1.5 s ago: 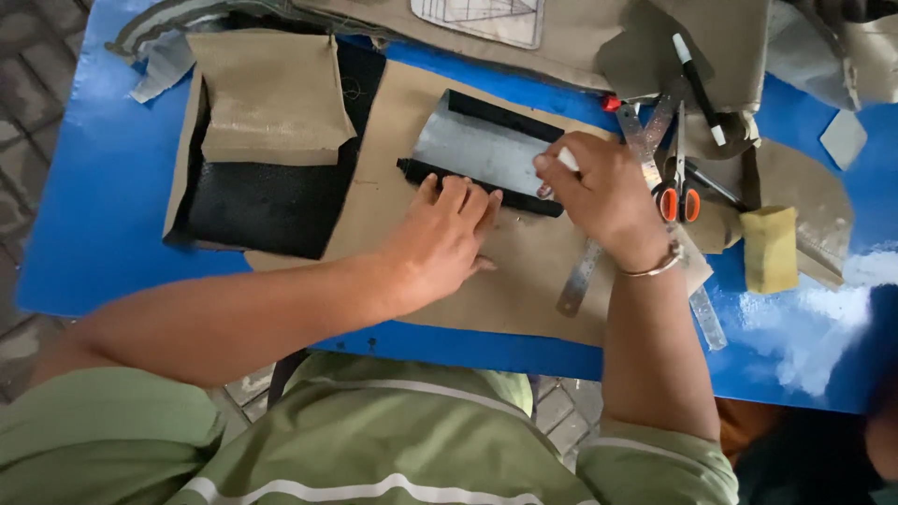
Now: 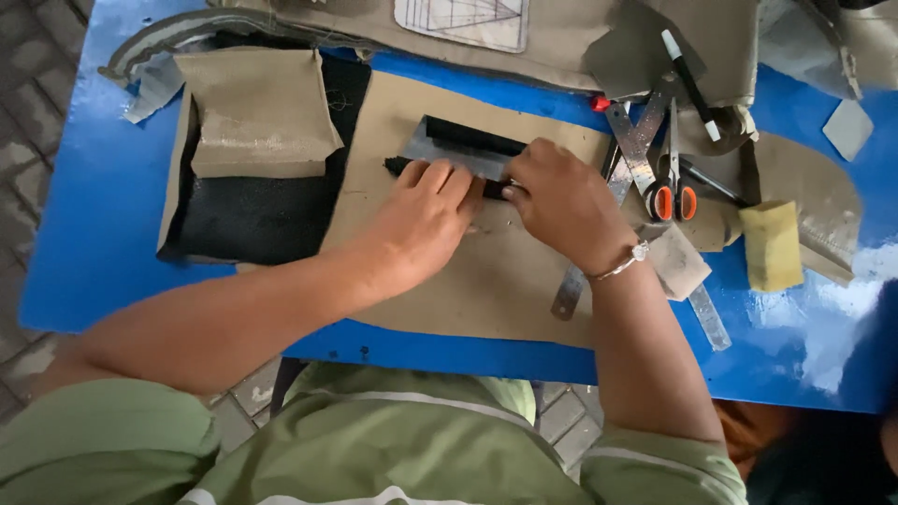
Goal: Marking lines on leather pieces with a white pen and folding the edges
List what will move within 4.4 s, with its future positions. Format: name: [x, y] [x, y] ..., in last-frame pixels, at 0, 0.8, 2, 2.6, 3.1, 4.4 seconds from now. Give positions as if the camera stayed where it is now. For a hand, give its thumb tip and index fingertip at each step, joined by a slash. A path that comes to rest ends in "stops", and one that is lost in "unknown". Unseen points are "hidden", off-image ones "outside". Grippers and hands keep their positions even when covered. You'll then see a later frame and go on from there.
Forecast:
black leather piece with grey backing: [470, 157] [439, 155] [473, 165] [482, 157] [486, 169] [494, 181]
small white pen: [512, 182] [468, 146] [559, 149] [514, 187] [518, 182] [522, 148]
left hand: [469, 231]/[462, 209] [473, 267]/[464, 213] [475, 249]/[473, 199] [443, 197]/[469, 181] [448, 185]/[463, 181] [457, 211]/[466, 208]
right hand: [505, 197]/[517, 180] [448, 143]/[451, 138] [534, 160]/[538, 162] [502, 208]/[509, 186] [509, 201]/[514, 179] [517, 161]/[519, 147]

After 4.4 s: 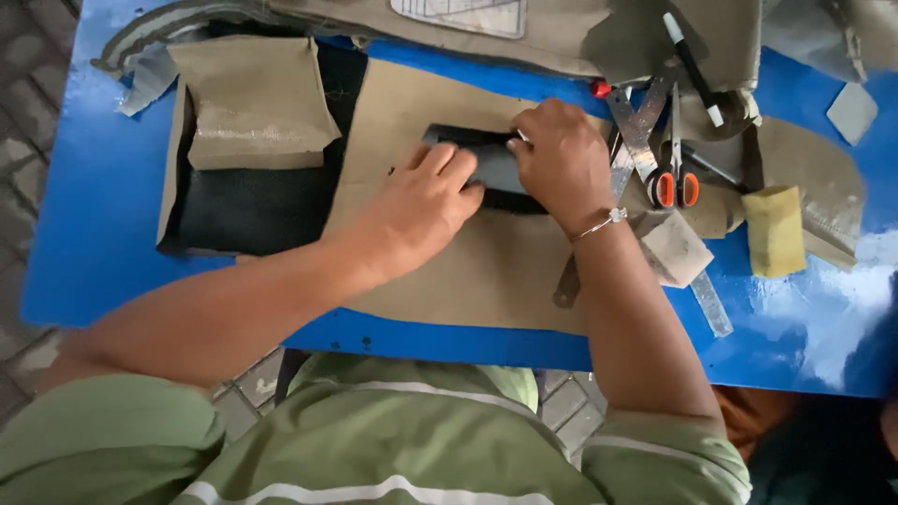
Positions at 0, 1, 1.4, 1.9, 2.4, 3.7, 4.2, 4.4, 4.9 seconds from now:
black leather piece with grey backing: [494, 170] [458, 161] [463, 163] [472, 171] [454, 166] [468, 162] [454, 160] [456, 160] [484, 162]
small white pen: [522, 136] [444, 156] [447, 158] [528, 163] [471, 158] [529, 146] [455, 145] [456, 144] [572, 130]
left hand: [457, 201]/[466, 197] [484, 259]/[475, 220] [481, 262]/[470, 223] [480, 261]/[473, 214] [477, 263]/[472, 216] [480, 257]/[484, 188] [483, 264]/[473, 209] [484, 263]/[473, 210] [482, 254]/[481, 183]
right hand: [517, 149]/[519, 135] [437, 153]/[424, 146] [436, 166]/[427, 161] [510, 158]/[516, 172] [460, 159]/[454, 155] [515, 143]/[516, 141] [450, 147]/[437, 141] [452, 146]/[439, 140] [563, 132]/[576, 151]

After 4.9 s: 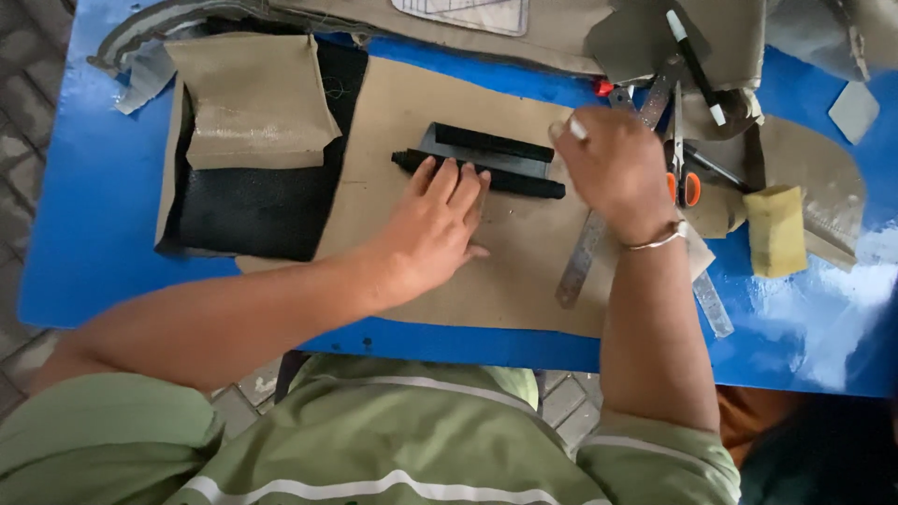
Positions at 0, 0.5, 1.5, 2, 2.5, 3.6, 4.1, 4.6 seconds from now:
black leather piece with grey backing: [485, 161] [486, 147] [491, 154] [478, 153] [468, 153] [471, 148] stops
small white pen: [575, 129] [517, 154] [552, 133] [522, 130] [486, 128] [509, 124] [502, 120] hidden
left hand: [484, 254]/[483, 182] [455, 176]/[479, 153] [423, 186]/[464, 152] [432, 169]/[470, 144] [401, 167]/[437, 148] [428, 165]/[430, 151] [430, 156]/[434, 136] [439, 138]/[450, 119]
right hand: [566, 132]/[579, 150] [511, 187]/[516, 148] [540, 128]/[536, 138] [504, 123]/[506, 126] [471, 127]/[470, 123] [495, 127]/[499, 118] [491, 119]/[489, 123] [514, 120]/[504, 105]

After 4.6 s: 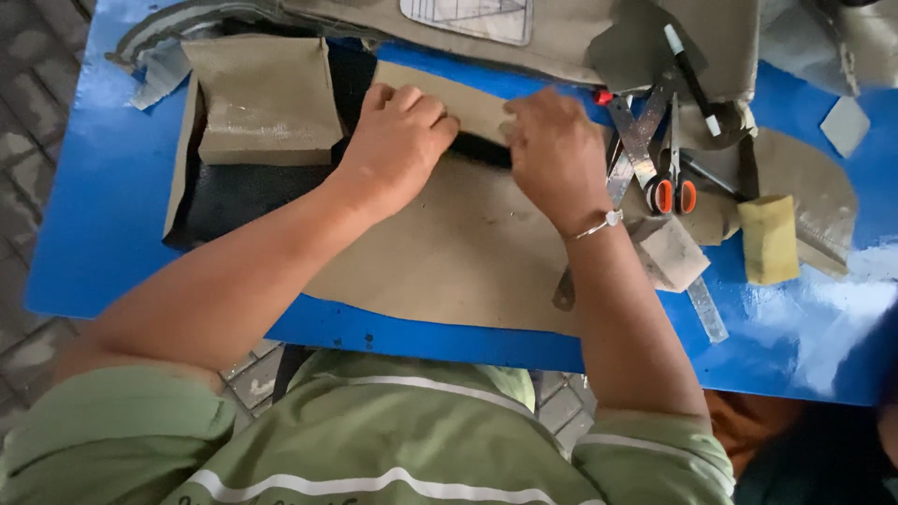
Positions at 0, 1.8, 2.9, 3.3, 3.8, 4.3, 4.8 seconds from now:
black leather piece with grey backing: [480, 147] outside [492, 98] [490, 94] [484, 82] [486, 91] [488, 98]
small white pen: hidden hidden hidden hidden [440, 140] [475, 148] [503, 155]
right hand: [518, 124]/[509, 110] [597, 23]/[600, 13] [509, 212]/[517, 200] [512, 154]/[497, 159] [429, 140]/[429, 138] [462, 151]/[466, 151] [495, 159]/[498, 160]

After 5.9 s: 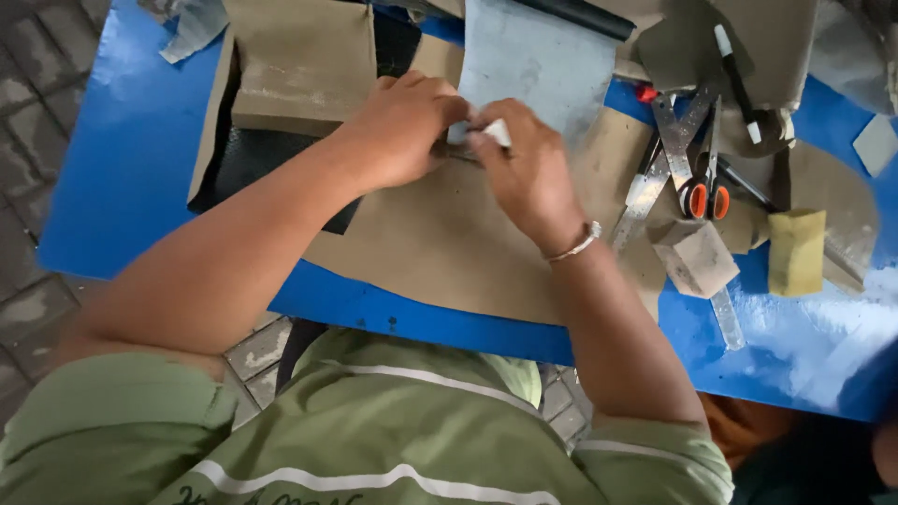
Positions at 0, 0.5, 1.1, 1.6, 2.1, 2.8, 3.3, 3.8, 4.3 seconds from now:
small white pen: [492, 133] [541, 137] [561, 146] [485, 136] [560, 139] [549, 165] hidden hidden hidden
left hand: [446, 148]/[471, 120] [444, 151]/[470, 116] [445, 148]/[467, 121] [449, 150]/[463, 130] [447, 151]/[471, 132] [467, 149]/[465, 135] [468, 142]/[475, 140] [462, 148]/[470, 148] [467, 146]/[464, 153]
right hand: [480, 136]/[478, 129] [527, 139]/[527, 143] [554, 150]/[551, 156] [478, 140]/[475, 129] [548, 145]/[548, 144] [536, 174]/[537, 159] [543, 172]/[533, 161] [545, 177]/[538, 164] [544, 179]/[537, 169]

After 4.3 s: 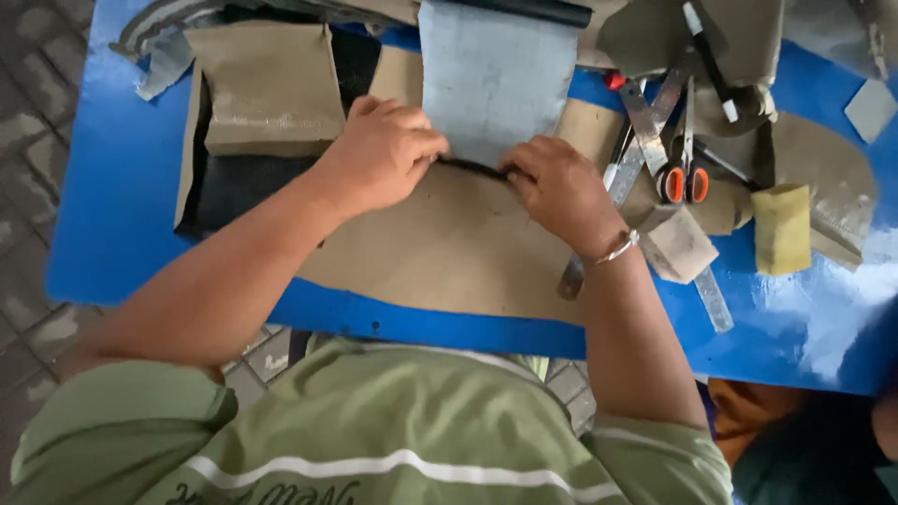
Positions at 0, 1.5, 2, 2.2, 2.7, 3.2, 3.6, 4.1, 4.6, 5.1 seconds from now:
left hand: [433, 149]/[431, 156] [442, 155]/[428, 161] [437, 151]/[418, 163] [431, 156]/[420, 167] [436, 150]/[429, 156] [432, 152]/[430, 156] [439, 156]/[439, 159] [442, 162]/[433, 154] [446, 149]/[429, 151] [458, 159]/[452, 157]

